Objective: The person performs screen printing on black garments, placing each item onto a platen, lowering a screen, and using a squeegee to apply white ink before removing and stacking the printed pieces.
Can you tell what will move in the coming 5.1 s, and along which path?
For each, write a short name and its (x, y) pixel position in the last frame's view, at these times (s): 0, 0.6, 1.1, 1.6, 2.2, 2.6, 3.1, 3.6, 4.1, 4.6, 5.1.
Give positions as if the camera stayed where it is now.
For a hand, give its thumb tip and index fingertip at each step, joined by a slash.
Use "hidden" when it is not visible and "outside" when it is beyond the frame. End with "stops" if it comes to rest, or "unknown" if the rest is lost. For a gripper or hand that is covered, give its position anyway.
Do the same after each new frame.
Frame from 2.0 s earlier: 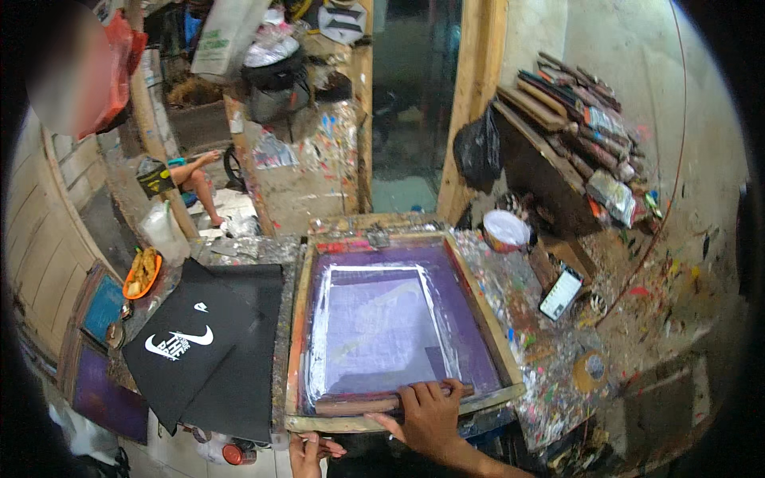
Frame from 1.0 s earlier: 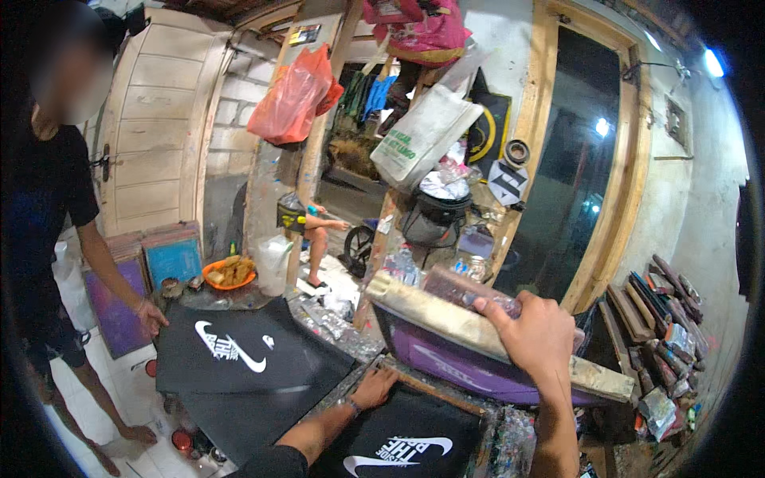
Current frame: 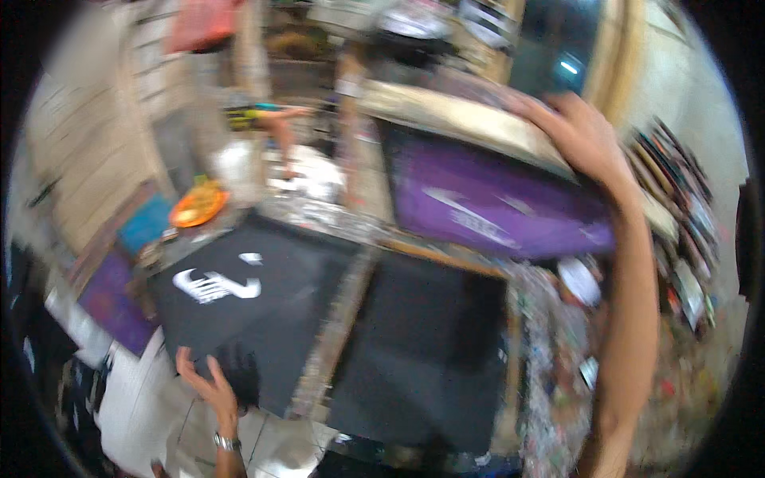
wooden screen frame with purple mesh: (502, 191) (492, 187) (479, 299) (446, 350) (443, 344) (448, 344) (458, 346) (495, 223) (505, 173) (500, 170) (513, 176)
wooden squeegee: (502, 96) (505, 177) (497, 266) (425, 420) (461, 278) (431, 403) (439, 422) (535, 158) (522, 110) (511, 78) (538, 87)
black fabric sheet: (421, 353) (461, 357) (433, 398) hidden hidden hidden hidden (426, 350) (417, 375) (416, 364) (272, 316)
left hand: (226, 365)/(203, 354) (363, 436)/(367, 402) (377, 430)/(359, 383) (344, 427)/(341, 426) (347, 442)/(353, 447) (342, 441)/(336, 432) (346, 431)/(340, 421) (379, 295)/(371, 278) (348, 361)/(332, 350) (357, 342)/(355, 336) (197, 322)/(185, 311)
right hand: (524, 106)/(558, 125) (516, 82)/(535, 81) (469, 279)/(506, 265) (416, 426)/(425, 412) (448, 289)/(465, 275) (422, 407)/(438, 396) (415, 432)/(451, 419) (520, 152)/(560, 166) (513, 87)/(551, 107) (523, 79)/(557, 106) (542, 81)/(565, 96)

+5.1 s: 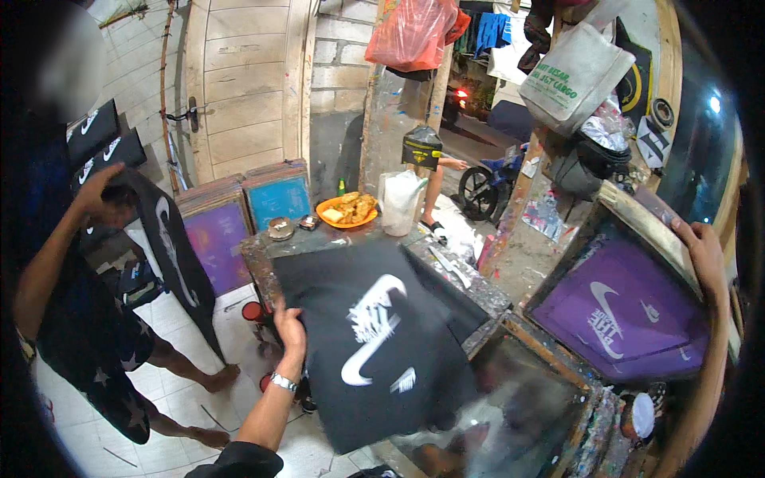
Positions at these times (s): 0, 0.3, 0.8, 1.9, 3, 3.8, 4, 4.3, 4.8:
wooden screen frame with purple mesh: (628, 299) (631, 300) (622, 297) (627, 302) (611, 324) (612, 319) (614, 315) (615, 317) (614, 308)
black fabric sheet: (373, 341) (331, 284) stops
stack of black fabric sheets: (460, 305) (460, 305) (397, 329) (497, 426) (492, 444) (502, 436) (504, 434) (505, 435) (514, 434)
left hand: (301, 310)/(292, 295) (294, 316)/(287, 312) (413, 366)/(410, 349) (457, 405)/(442, 381) (423, 396)/(421, 384) (423, 400)/(432, 380) (420, 400)/(434, 380) (424, 400)/(439, 382) (453, 388)/(467, 368)
right hand: (680, 222)/(691, 237) (682, 225)/(693, 240) (668, 225)/(681, 247) (674, 234)/(688, 257) (670, 240)/(676, 229) (673, 242)/(674, 236) (673, 236)/(677, 230) (670, 237)/(677, 227) (666, 222)/(670, 214)

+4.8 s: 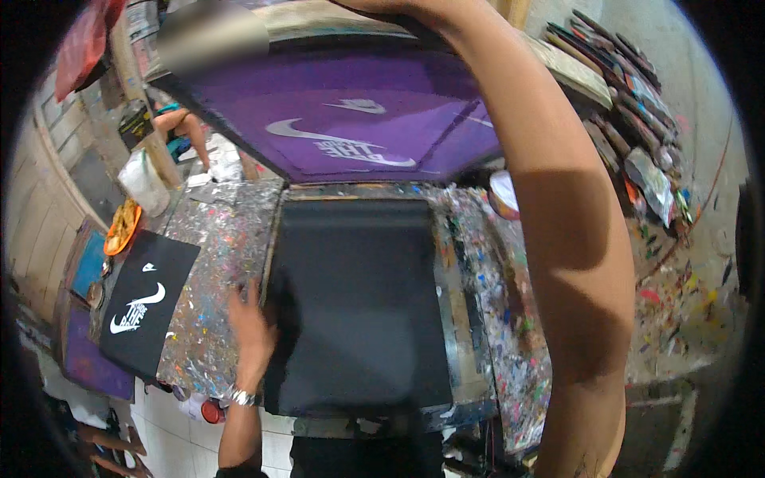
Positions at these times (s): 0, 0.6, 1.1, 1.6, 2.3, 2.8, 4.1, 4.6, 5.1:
wooden screen frame with purple mesh: (365, 114) (381, 118) (373, 252) (365, 284) (371, 297) (371, 297) (371, 297) (379, 293) (376, 176)
wooden squeegee: hidden (333, 14) (350, 314) (355, 376) (360, 375) (361, 389) (361, 336) (360, 386) (316, 115)
left hand: (272, 304)/(269, 275) (380, 234)/(369, 211) (379, 258)/(373, 240) (271, 403)/(272, 378) (310, 389)/(302, 370) (311, 397)/(301, 378) (323, 347)/(303, 329) (306, 422)/(257, 370) (218, 236)/(205, 222)
right hand: outside (312, 7)/(394, 18) (320, 337)/(380, 316) (331, 394)/(365, 374) (409, 384)/(425, 372) (420, 395)/(428, 381) (417, 342)/(421, 325) (364, 404)/(384, 381) (312, 126)/(397, 120)

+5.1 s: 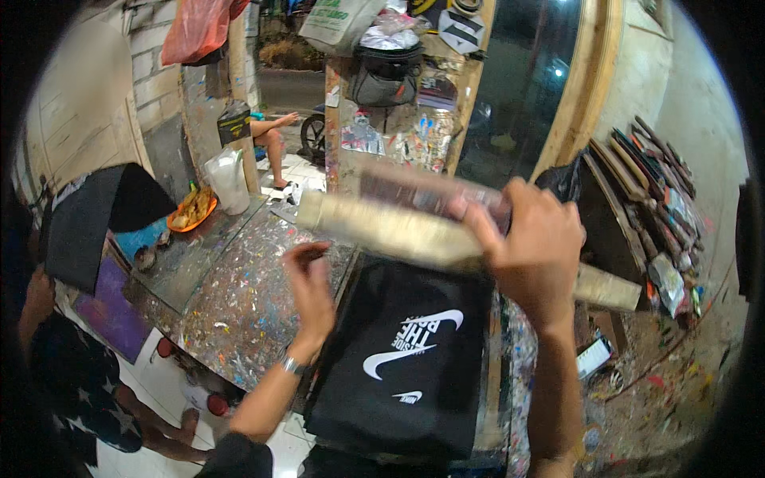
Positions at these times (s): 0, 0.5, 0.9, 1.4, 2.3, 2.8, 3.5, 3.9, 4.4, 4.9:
wooden screen frame with purple mesh: (460, 245) (461, 190) (465, 178) (454, 177) (439, 270) (416, 339) (417, 350) (412, 353) (413, 353) (422, 351)
wooden squeegee: (460, 201) (462, 108) (471, 92) (444, 86) (453, 236) (405, 417) (424, 310) (392, 359) (431, 283) (396, 420)
black fabric sheet: (406, 353) (401, 351) (245, 293) (213, 293) stops
black fabric sheet: hidden hidden (398, 349) (413, 340) (408, 367) stops
left hand: (321, 258)/(308, 242) (366, 258)/(365, 244) (142, 280)/(134, 274) (371, 435)/(380, 419) (367, 412)/(363, 382) (330, 431)/(339, 423) (332, 440)/(336, 432) (336, 446)/(336, 441) (331, 439)/(340, 439) (334, 425)/(348, 434)
right hand: (460, 210)/(509, 218) (472, 112)/(516, 129) (483, 92)/(522, 103) (463, 90)/(455, 84) (444, 246)/(487, 235) (394, 426)/(404, 414) (408, 322)/(417, 306) (374, 366)/(385, 350) (412, 291)/(430, 278) (380, 425)/(392, 411)

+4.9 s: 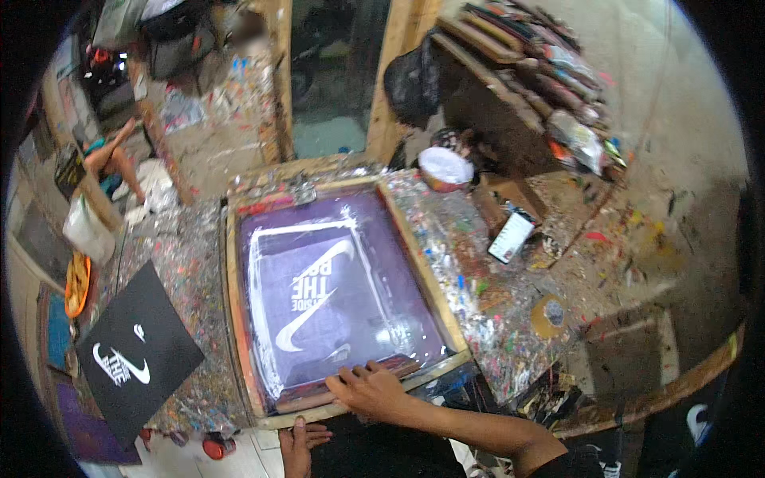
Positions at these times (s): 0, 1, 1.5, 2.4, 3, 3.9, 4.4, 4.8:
wooden screen frame with purple mesh: (337, 299) (376, 239) (355, 168) (359, 161) (358, 120) (340, 135) (350, 170) (347, 143)
wooden squeegee: (347, 385) (291, 209) (284, 113) (288, 109) (282, 50) (287, 58) (286, 106) (282, 80)
black fabric sheet: (326, 329) (326, 329) (326, 329) (314, 310) (315, 306) (299, 311) (299, 299) (296, 304)
left hand: (296, 419)/(315, 419) (237, 316)/(217, 294) (249, 309)/(227, 295) (236, 260)/(217, 239) (234, 239)/(231, 220) (200, 284)/(187, 276) (203, 278)/(191, 270) (197, 286)/(186, 274)
right hand: (335, 397)/(337, 378) (218, 242)/(286, 200) (212, 126)/(285, 108) (206, 106)/(273, 97) (195, 48)/(259, 47) (197, 63)/(270, 60) (200, 109)/(277, 103) (196, 83)/(262, 84)

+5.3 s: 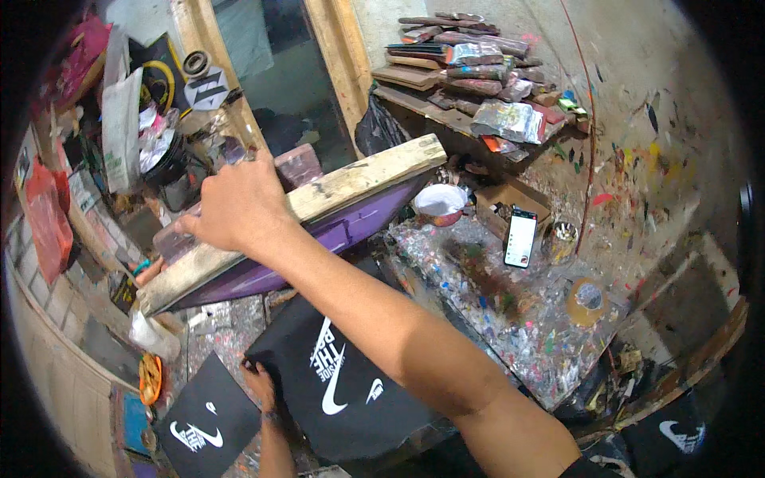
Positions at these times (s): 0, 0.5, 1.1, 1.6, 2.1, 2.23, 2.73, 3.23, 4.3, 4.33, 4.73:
wooden screen frame with purple mesh: (299, 233) (305, 237) (313, 248) (262, 245) (270, 239) (296, 221) (317, 237) (289, 231) (264, 230) (264, 229) (283, 231)
wooden squeegee: (239, 201) (247, 213) (249, 224) (239, 198) (233, 201) (237, 191) (245, 216) (228, 210) (225, 193) (225, 193) (224, 187)
black fabric sheet: (341, 370) (348, 362) (343, 369) (348, 359) (344, 364) (349, 365) (344, 368) (328, 367) (201, 405) stops
left hand: (256, 366)/(244, 360) (265, 362)/(253, 355) (258, 361)/(246, 355) (268, 356)/(265, 348) (266, 369)/(261, 358) (263, 365)/(258, 356) (257, 362)/(256, 358) (243, 377)/(240, 372) (370, 458)/(353, 435) (371, 459)/(354, 436) (360, 455)/(326, 430)
right hand: (185, 225)/(225, 205) (196, 238)/(239, 217) (195, 249)/(237, 230) (195, 207)/(255, 180) (189, 216)/(246, 192) (178, 222)/(227, 198) (193, 241)/(232, 224) (181, 238)/(228, 217) (176, 173)/(217, 141) (174, 172)/(215, 141) (181, 207)/(221, 179)

